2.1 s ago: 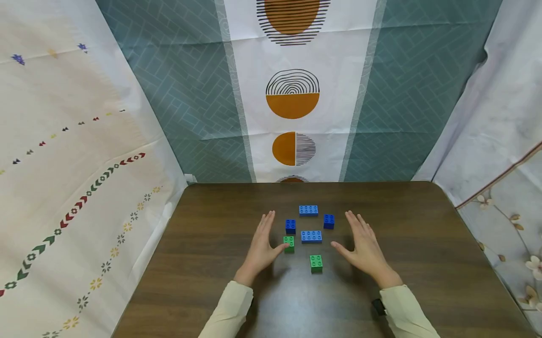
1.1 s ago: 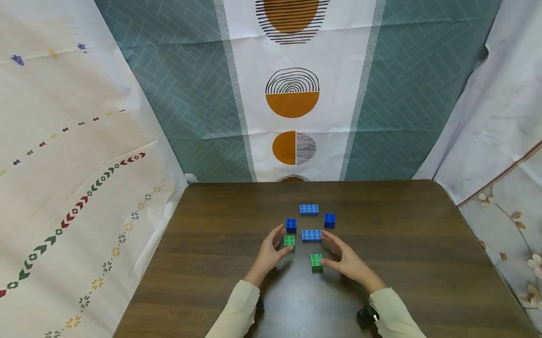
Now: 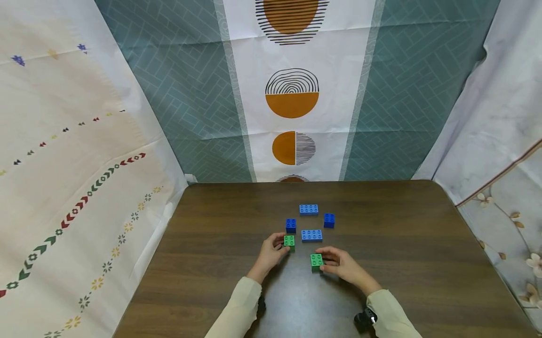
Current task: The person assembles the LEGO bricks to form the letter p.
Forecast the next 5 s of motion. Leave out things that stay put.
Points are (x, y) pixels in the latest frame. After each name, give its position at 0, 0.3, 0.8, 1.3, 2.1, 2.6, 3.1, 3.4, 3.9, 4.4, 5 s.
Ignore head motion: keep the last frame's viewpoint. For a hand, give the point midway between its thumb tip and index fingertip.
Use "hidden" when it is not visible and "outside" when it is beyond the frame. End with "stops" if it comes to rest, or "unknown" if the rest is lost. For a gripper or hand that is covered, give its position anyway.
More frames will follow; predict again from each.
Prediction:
green square LEGO brick: (290, 242) (290, 242) (290, 242) (289, 242) (290, 241) (292, 240) (301, 243) (306, 245) (308, 246) stops
left hand: (285, 242) (285, 242) (285, 241) (286, 242) (285, 241) (288, 239) (298, 242) (302, 245) (305, 247) stops

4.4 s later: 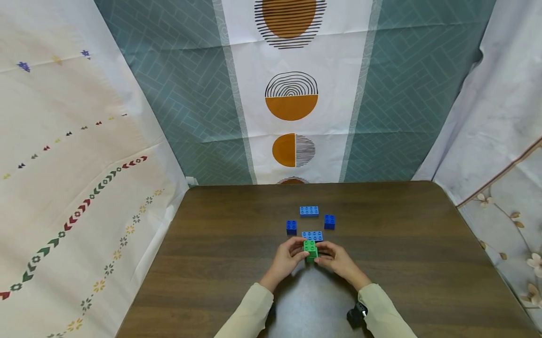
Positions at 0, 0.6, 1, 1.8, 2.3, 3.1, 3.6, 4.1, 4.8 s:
right hand: (313, 253) (312, 253) (313, 254) (312, 254) (313, 254) (319, 241) (313, 234) stops

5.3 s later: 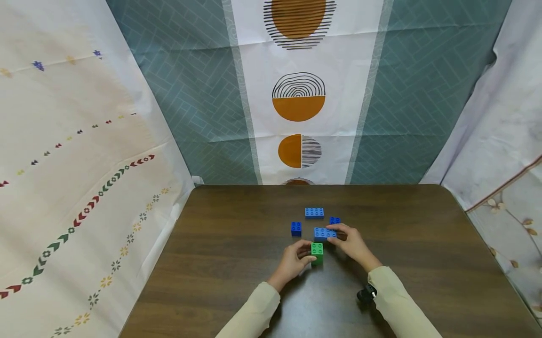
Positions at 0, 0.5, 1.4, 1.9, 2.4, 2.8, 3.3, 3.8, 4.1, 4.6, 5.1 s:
light blue long LEGO brick: (325, 234) (329, 234) (324, 245) stops
right hand: (325, 234) (329, 234) (323, 245) (321, 247) (319, 246) (318, 247) (316, 246) (315, 247) (315, 247) (316, 247) (319, 238)

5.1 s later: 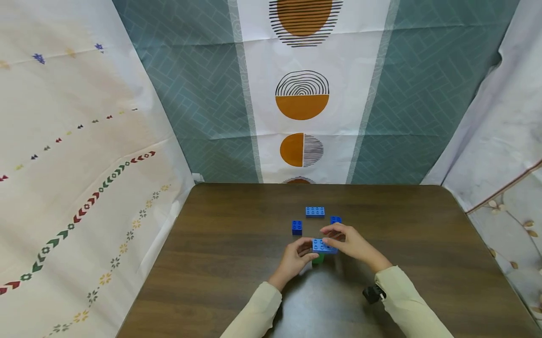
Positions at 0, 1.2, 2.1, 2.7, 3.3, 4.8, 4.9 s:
dark blue square LEGO brick: (297, 227) (297, 227) (296, 228) (301, 224) (307, 222) (323, 236) (323, 238)
right hand: (320, 237) (300, 224) (296, 227) (300, 223) (306, 222) (323, 236) (323, 237)

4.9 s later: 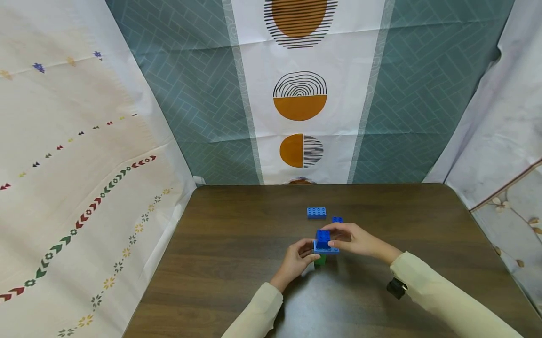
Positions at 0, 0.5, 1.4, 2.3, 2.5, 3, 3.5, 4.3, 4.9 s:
right hand: (323, 238) (321, 240) (317, 241) (319, 240) (319, 240) (338, 221) (336, 219) (335, 221) (338, 224)

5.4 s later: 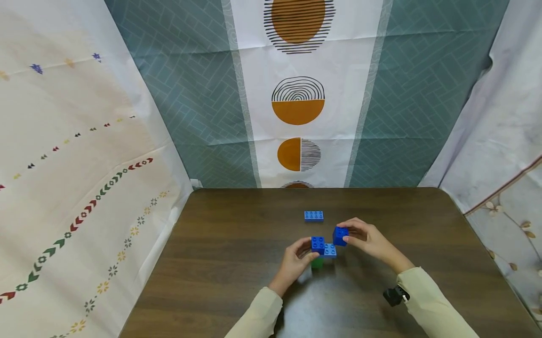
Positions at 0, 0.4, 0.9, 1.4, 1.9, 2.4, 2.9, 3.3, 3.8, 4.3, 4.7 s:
right hand: (339, 233) (338, 239) (335, 242) (334, 245) (334, 239) (332, 223) (322, 216) stops

